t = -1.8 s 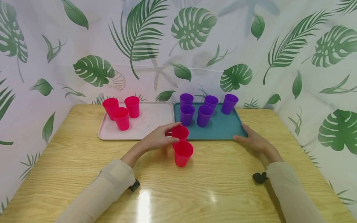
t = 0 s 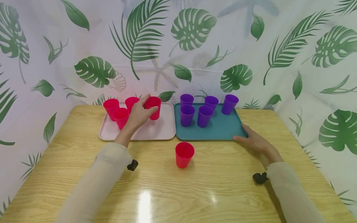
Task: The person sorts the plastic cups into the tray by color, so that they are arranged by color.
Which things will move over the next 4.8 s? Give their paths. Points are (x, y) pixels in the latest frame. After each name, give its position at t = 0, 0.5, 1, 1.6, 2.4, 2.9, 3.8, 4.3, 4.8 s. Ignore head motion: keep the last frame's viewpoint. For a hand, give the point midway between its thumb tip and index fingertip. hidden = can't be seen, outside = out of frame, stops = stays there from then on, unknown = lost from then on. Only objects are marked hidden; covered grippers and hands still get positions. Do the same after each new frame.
left hand: (161, 102) (162, 100) (162, 101) (161, 98) (166, 97) (173, 112) (181, 134) (190, 142) (193, 146)

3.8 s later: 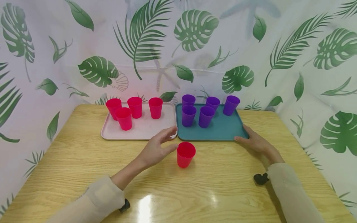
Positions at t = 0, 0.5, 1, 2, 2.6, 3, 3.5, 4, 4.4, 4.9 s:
red plastic cup: (186, 154) (186, 154) (186, 155) (187, 156) (181, 151) (176, 147) (164, 136) (153, 126) (143, 117) (143, 116)
left hand: (183, 133) (191, 142) (194, 146) (195, 146) (189, 141) (184, 137) (174, 127) (162, 117) (154, 109) (153, 108)

